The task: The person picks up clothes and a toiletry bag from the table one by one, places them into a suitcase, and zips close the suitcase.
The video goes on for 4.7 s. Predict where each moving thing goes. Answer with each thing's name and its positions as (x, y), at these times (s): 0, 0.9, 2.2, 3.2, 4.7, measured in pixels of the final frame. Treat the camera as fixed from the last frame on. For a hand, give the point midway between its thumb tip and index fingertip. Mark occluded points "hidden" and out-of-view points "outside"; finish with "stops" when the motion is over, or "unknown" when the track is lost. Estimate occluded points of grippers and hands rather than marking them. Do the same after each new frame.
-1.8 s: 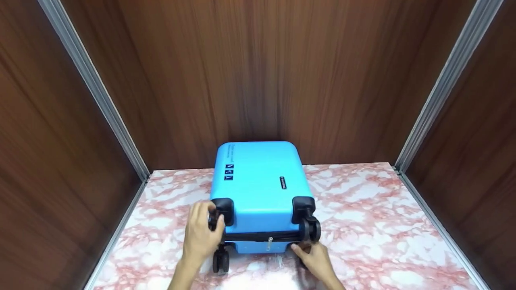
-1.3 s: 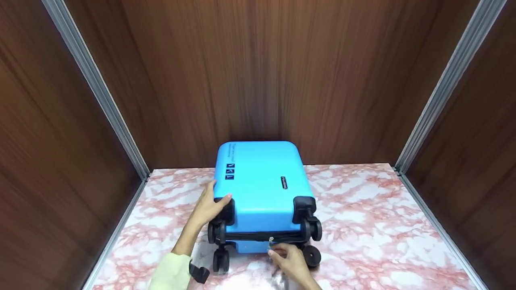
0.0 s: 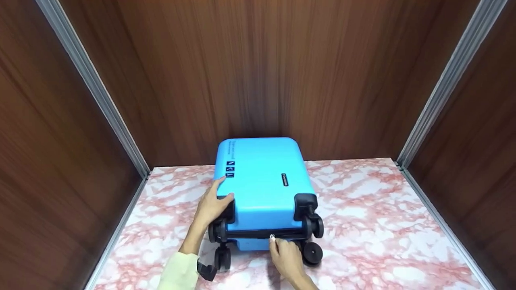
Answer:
right hand: (278, 242) (309, 239) (324, 239) (311, 199) (323, 158)

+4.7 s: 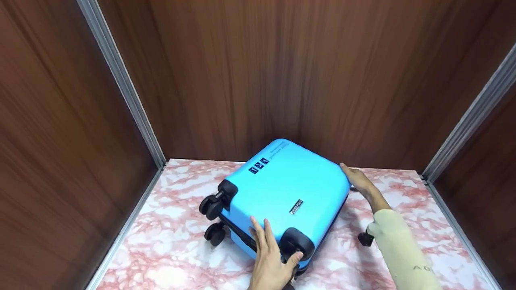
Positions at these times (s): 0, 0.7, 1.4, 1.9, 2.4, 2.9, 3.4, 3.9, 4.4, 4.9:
blue hard-shell suitcase: (282, 199) (301, 200) (307, 204) stops
left hand: (286, 230) (267, 196) (258, 188) (248, 228) (245, 233) (253, 237) (253, 244) (256, 245) (261, 246) (271, 250)
right hand: (344, 166) (373, 205) (378, 214) (354, 224) stops

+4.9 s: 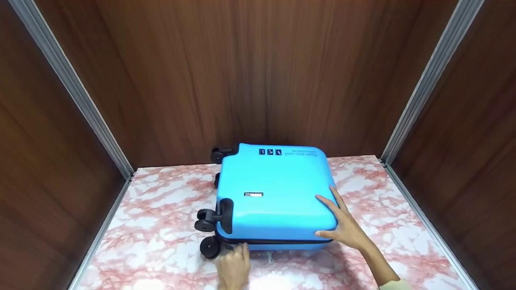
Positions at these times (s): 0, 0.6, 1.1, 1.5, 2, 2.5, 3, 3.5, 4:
left hand: (246, 246) (259, 250) (273, 250) (273, 253) (273, 250) (293, 251) (313, 253) (330, 257) (339, 249)

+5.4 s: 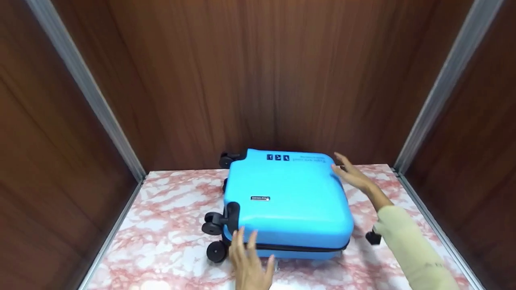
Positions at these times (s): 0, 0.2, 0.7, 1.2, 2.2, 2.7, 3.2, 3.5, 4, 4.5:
blue hard-shell suitcase: (285, 203) (285, 202) (284, 203) (287, 206) (272, 210) stops
left hand: (268, 240) (282, 235) (280, 226) (265, 203) (226, 186) (227, 219) (227, 216) (223, 227) (232, 259) (234, 260)
right hand: (337, 158) (326, 154) (328, 160) (346, 180) (328, 215) (333, 211) stops

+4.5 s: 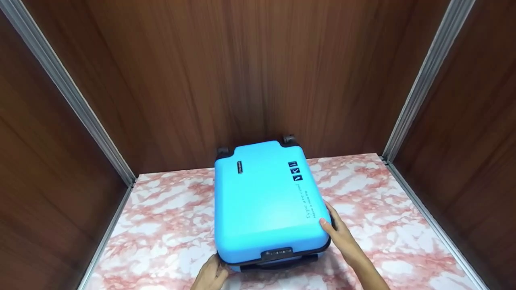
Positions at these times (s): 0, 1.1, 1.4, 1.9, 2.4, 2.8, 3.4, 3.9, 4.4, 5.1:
left hand: (231, 258) (238, 267) (261, 265) (297, 265) (320, 260) (337, 258) (335, 262) (286, 261) (229, 222) (230, 209)
right hand: (326, 206) (326, 204) (327, 205) (327, 206) (330, 209) (337, 206) (333, 219) (330, 219) stops

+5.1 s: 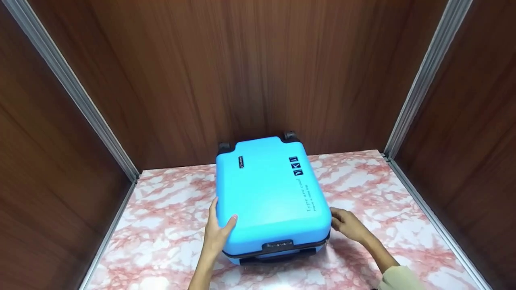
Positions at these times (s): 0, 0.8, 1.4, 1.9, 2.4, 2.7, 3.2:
left hand: (229, 203) (229, 203) (229, 203) (229, 203) (215, 206) (206, 204) (228, 204)
right hand: (328, 217) (338, 233) (337, 245) (329, 248) (348, 213) (346, 189) (324, 186)

